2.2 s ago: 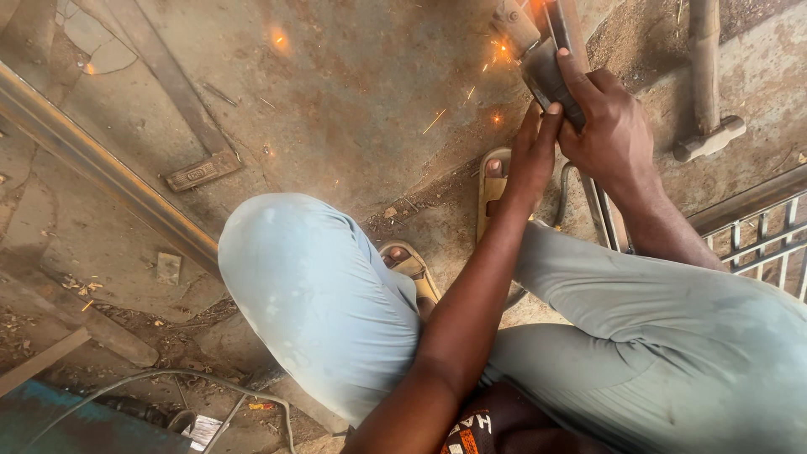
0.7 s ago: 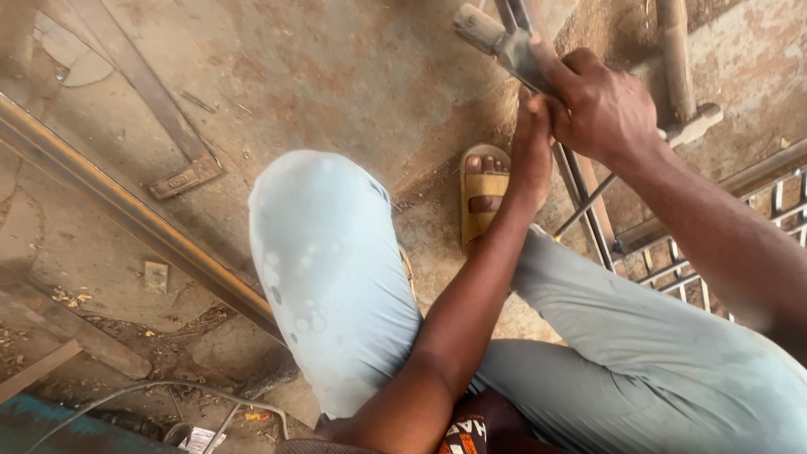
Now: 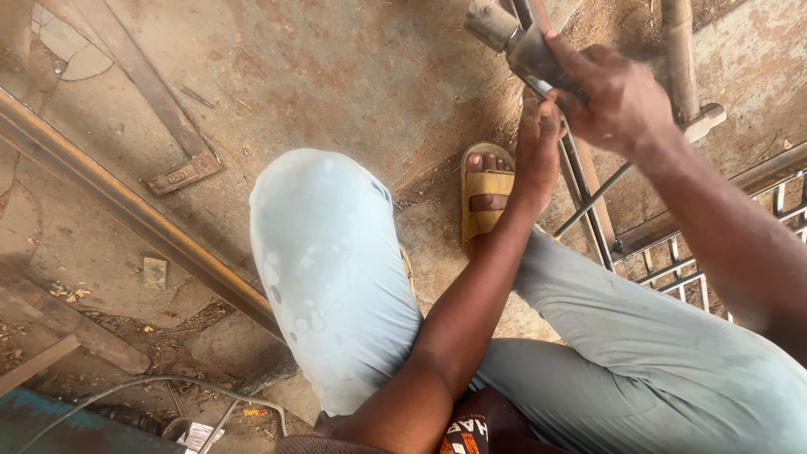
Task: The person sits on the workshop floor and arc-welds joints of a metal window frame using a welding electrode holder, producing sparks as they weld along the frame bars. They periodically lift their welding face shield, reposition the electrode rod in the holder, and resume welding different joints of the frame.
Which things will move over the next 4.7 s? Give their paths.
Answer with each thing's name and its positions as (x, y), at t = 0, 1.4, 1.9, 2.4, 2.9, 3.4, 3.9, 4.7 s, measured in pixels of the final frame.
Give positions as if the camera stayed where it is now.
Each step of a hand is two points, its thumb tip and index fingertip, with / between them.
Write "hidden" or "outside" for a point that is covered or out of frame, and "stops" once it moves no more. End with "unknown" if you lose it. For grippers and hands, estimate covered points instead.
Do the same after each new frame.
welding electrode holder with cable: (530, 53) (559, 73) (558, 74) (556, 66) (514, 43) (516, 32) (528, 22) (521, 16)
left hand: (550, 99)/(557, 74) (524, 101)/(539, 68) (563, 95)/(562, 78) (549, 100)/(551, 72) (542, 78)/(506, 57) (538, 55)/(501, 35) (545, 45)/(505, 28) (514, 50)/(542, 37)
right hand: (556, 95)/(554, 35) (551, 89)/(557, 70) (558, 88)/(550, 63) (556, 97)/(548, 47) (539, 79)/(535, 24) (549, 65)/(536, 7) (555, 57)/outside (538, 56)/(531, 3)

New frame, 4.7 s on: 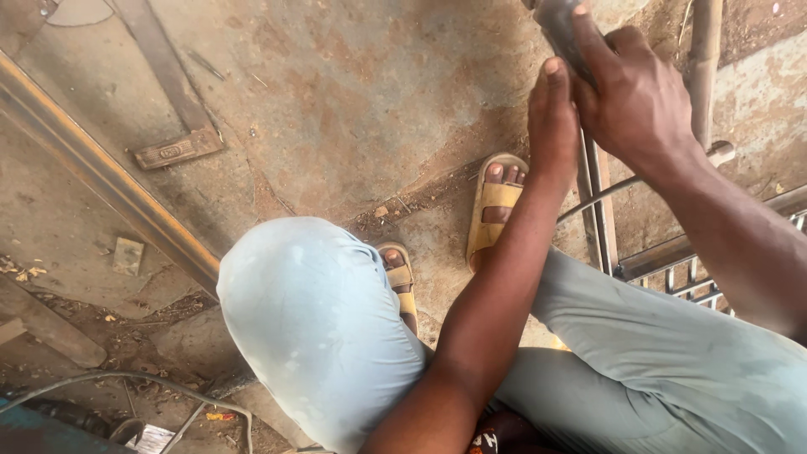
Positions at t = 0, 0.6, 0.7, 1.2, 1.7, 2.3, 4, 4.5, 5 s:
welding electrode holder with cable: (565, 28) (564, 31) (570, 34) (580, 44) (584, 45) (587, 45) (674, 12) (693, 88) (706, 142)
left hand: (553, 61)/(575, 53) (555, 71)/(562, 55) (560, 70)/(569, 59) (578, 65)/(577, 60) (577, 66)/(581, 69) (575, 71)/(580, 76) unknown
right hand: (576, 71)/(577, 16) (575, 76)/(590, 10) (581, 78)/(592, 15) (582, 84)/(588, 47) (577, 74)/(579, 59) (578, 84)/(586, 54) (655, 25)/outside (669, 122)/(715, 104) (682, 155)/(695, 148)

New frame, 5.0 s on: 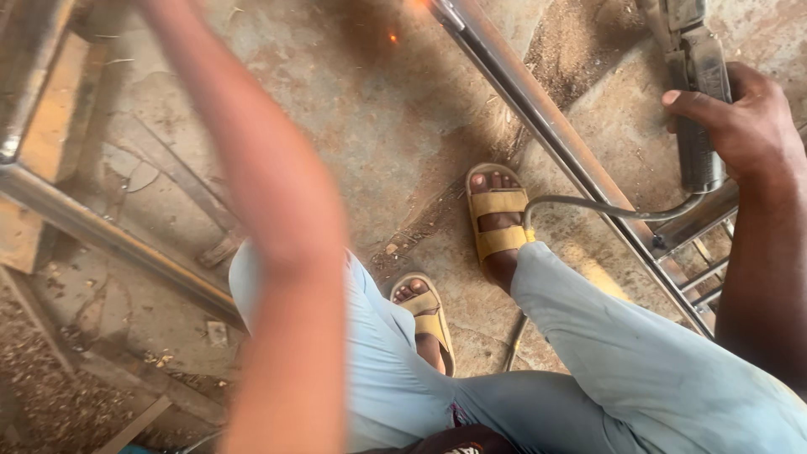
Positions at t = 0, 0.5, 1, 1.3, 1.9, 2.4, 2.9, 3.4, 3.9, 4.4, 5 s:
welding electrode holder with cable: (696, 82) (656, 44) (636, 38) (638, 50) (647, 46) (659, 45) (646, 9) (567, 120) (520, 146) (556, 112) (561, 78)
welding electrode rod: hidden (230, 30) (439, 61) (568, 81) (521, 17) (495, 19) outside (439, 30) (446, 56) (429, 84) (409, 119)
right hand: (670, 105)/(692, 90) (646, 78)/(646, 54) (655, 69)/(619, 48) (663, 75)/(615, 50) (674, 80)/(624, 49) (657, 102)/(631, 57) (626, 50)/outside (533, 157)/(584, 80) (514, 180)/(547, 143) (534, 168)/(571, 86) (557, 146)/(579, 48)

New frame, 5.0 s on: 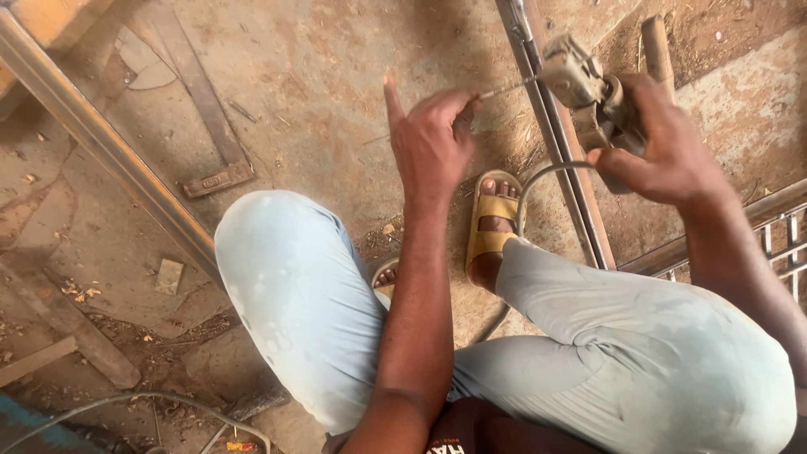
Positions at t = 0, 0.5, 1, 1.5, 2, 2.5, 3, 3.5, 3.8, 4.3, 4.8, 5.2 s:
welding electrode holder with cable: (596, 107) (600, 98) (596, 105) (555, 163) (555, 167) (601, 155) (533, 151) (513, 159) (522, 175) (526, 183) stops
welding electrode rod: (456, 105) (459, 110) (486, 84) (515, 71) (518, 74) (567, 59) (484, 58) (483, 70) (493, 76) (493, 90) stops
left hand: (469, 104)/(476, 95) (474, 108)/(471, 101) (492, 122)/(485, 117) (535, 197)/(547, 189) (534, 204)/(545, 197) (556, 206)/(559, 205) (535, 183)/(543, 182) (521, 189)/(525, 181) (528, 208)/(534, 196) stops
right hand: (581, 162)/(614, 89) (596, 128)/(614, 91) (573, 165)/(614, 98) (536, 194)/(576, 149) (533, 201)/(575, 158) (550, 193)/(600, 152) (523, 173)/(559, 135) (501, 189)/(540, 149) (510, 202)/(549, 165) (515, 211)/(548, 171) stops

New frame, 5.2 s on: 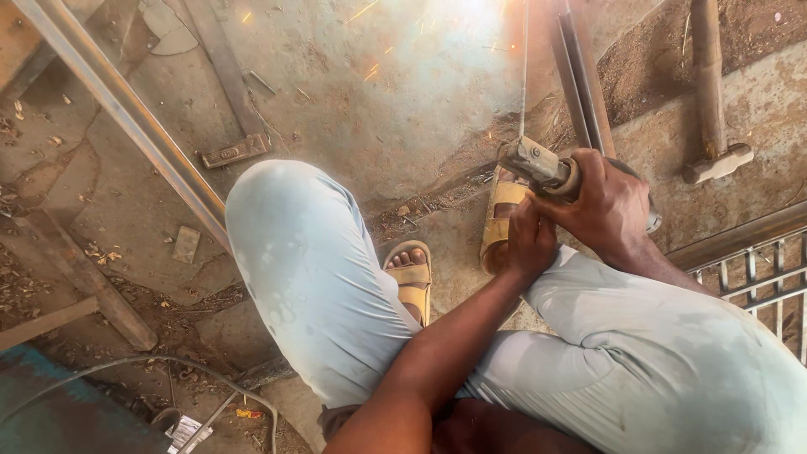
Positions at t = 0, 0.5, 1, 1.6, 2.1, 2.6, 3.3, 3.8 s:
welding electrode holder with cable: (546, 170) (547, 172) (548, 171) (573, 175) (634, 143) outside hidden hidden
left hand: (553, 200)/(558, 190) (554, 206)/(559, 194) (556, 205)/(557, 189) (572, 202)/(574, 194) (603, 197)/(593, 184) outside unknown
right hand: (532, 199)/(572, 160) (533, 200)/(573, 163) (535, 199)/(576, 163) (551, 202)/(600, 154) (604, 231)/(649, 128) outside/(779, 452) unknown

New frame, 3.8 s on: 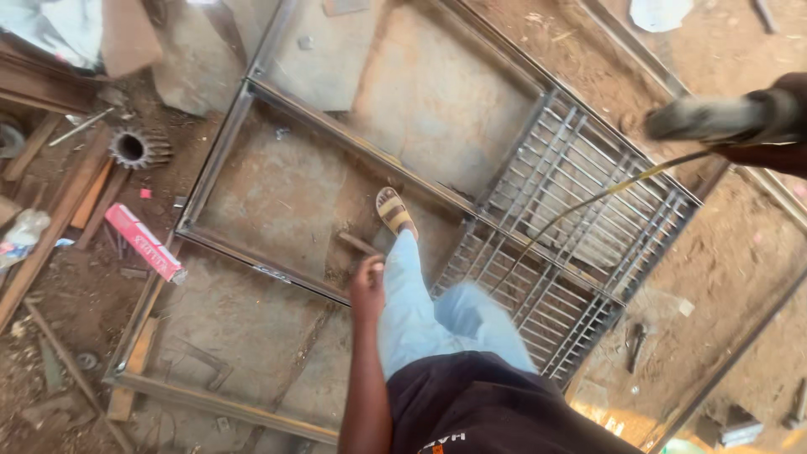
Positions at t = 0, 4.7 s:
welding electrode holder with cable: (719, 122) (478, 83)
left hand: (381, 255)/(379, 248) (435, 58)/(426, 53)
right hand: (683, 142)/(708, 108) (481, 75)/(475, 75)

